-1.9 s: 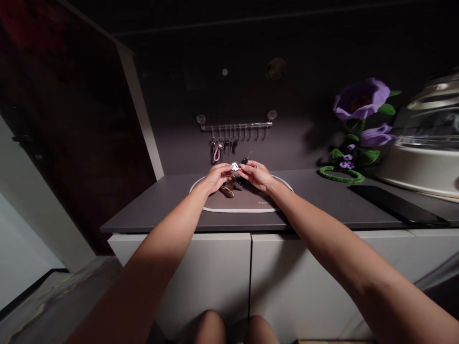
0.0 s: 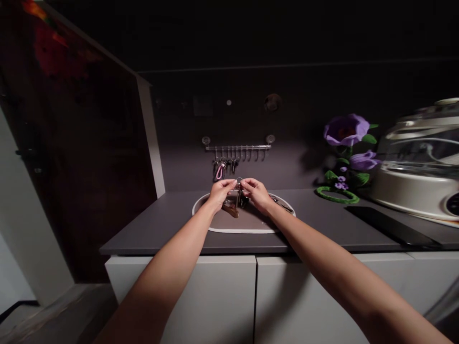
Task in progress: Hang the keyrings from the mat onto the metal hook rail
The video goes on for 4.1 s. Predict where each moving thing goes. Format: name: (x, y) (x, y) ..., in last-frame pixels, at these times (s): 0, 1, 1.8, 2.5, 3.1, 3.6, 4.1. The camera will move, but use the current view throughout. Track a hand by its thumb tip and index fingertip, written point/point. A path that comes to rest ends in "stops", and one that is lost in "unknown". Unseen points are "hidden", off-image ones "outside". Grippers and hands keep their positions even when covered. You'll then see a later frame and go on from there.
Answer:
keyring with silver and black keys: (239, 189) (241, 166) stops
left hand: (237, 182)/(236, 181) (221, 182)/(224, 187) (218, 182)/(219, 185) (219, 189)/(220, 191) (223, 199)/(221, 201) (227, 192)/(225, 193) (226, 187)/(226, 186)
right hand: (241, 183)/(242, 184) (244, 153)/(245, 156) (242, 162)/(243, 161) (235, 179)/(233, 178) (233, 198)/(232, 200) (232, 197)/(231, 198) (233, 192)/(231, 193)

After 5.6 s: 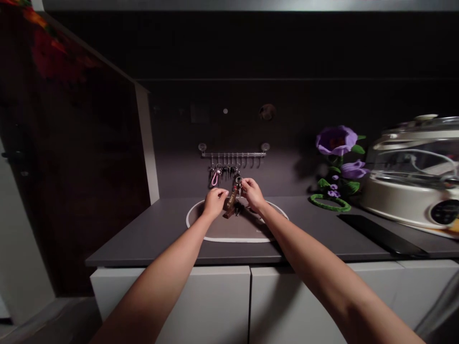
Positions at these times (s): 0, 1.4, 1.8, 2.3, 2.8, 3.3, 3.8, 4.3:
keyring with tan patterned strap: (234, 195) hidden (238, 179) stops
keyring with brown leather strap: (237, 208) (233, 209) (234, 208) (236, 207) (236, 208) (235, 206) (232, 203) (230, 198)
left hand: (227, 192)/(230, 194) (230, 196)/(233, 199) (231, 198)/(234, 199) (233, 205)/(234, 203) (235, 211)/(230, 213) (231, 203)/(229, 207) (228, 192)/(228, 194) (221, 186)/(224, 186)

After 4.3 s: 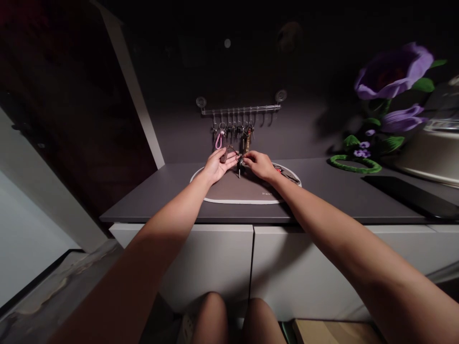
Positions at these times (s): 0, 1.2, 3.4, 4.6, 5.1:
keyring with brown leather strap: (237, 161) (251, 154) hidden (259, 139) (259, 139)
keyring with black car fob: (288, 175) (288, 175) (288, 175) (288, 175) (268, 171)
left hand: (226, 148)/(229, 148) (240, 158)/(239, 158) (241, 163)/(244, 166) (263, 166)/(265, 165) (264, 170)/(266, 167)
right hand: (244, 159)/(242, 158) (255, 143)/(257, 147) unknown

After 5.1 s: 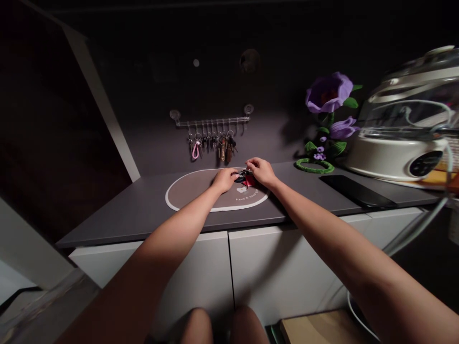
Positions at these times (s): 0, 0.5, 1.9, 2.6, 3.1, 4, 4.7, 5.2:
keyring with black car fob: (242, 177) (239, 177) (233, 173) (236, 170) (230, 170) (240, 170) (238, 152) (234, 142)
left hand: (238, 175)/(240, 173) (234, 168)/(236, 172) (209, 152)/(216, 156) (210, 153)/(218, 155) (208, 154)/(214, 155) (222, 158)/(225, 161) (230, 163)/(234, 164) (229, 162)/(233, 165)
right hand: (248, 163)/(246, 165) (247, 165)/(245, 166) (242, 164)/(241, 162) (240, 166)/(238, 164) (239, 164)/(238, 164) (248, 153)/(248, 156) (243, 131)/(243, 134) (243, 124)/(243, 126)

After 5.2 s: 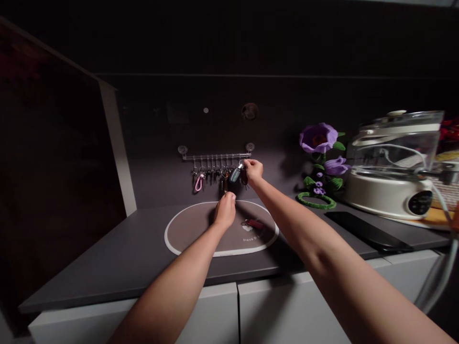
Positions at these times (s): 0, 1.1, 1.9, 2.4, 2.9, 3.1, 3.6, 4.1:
keyring with red tag: (255, 225) (255, 225) (255, 225) (254, 224) (250, 220) (246, 217) (246, 213) (246, 212)
left hand: (233, 197)/(237, 200) (232, 199)/(237, 201) (246, 211)/(244, 212) (246, 227)/(244, 224) (244, 216)/(240, 215) (243, 210)/(239, 210) (243, 204)/(239, 204) (245, 204)/(240, 203)
right hand: (245, 160)/(244, 161) (244, 165)/(244, 166) (248, 196)/(247, 194) (249, 214)/(247, 214) (247, 214)/(246, 213) (246, 211)/(245, 210) (246, 206)/(245, 205) (246, 204)/(246, 204)

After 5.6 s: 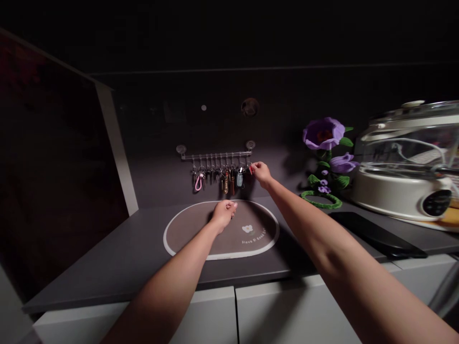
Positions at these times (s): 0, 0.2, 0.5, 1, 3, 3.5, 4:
keyring with tan patterned strap: (226, 183) (226, 183) (226, 183) (226, 183) (221, 171) (221, 159) (215, 222)
keyring with brown leather strap: (233, 183) (233, 183) (233, 183) (233, 183) (227, 175) (228, 197) (228, 221)
keyring with black car fob: (240, 179) (240, 179) (240, 179) (240, 179) hidden (231, 155) (231, 208)
keyring with pink loop strap: (199, 182) (199, 182) (199, 182) (199, 182) (211, 171) (212, 159) hidden
bunch of dark-headed keys: (211, 176) (211, 176) (211, 176) (211, 176) (213, 167) (212, 154) hidden
left hand: (239, 204)/(236, 208) (238, 203)/(236, 207) (241, 204)/(230, 186) (212, 237)/(198, 194) (207, 162)/(212, 159) (205, 149)/(206, 147) unknown

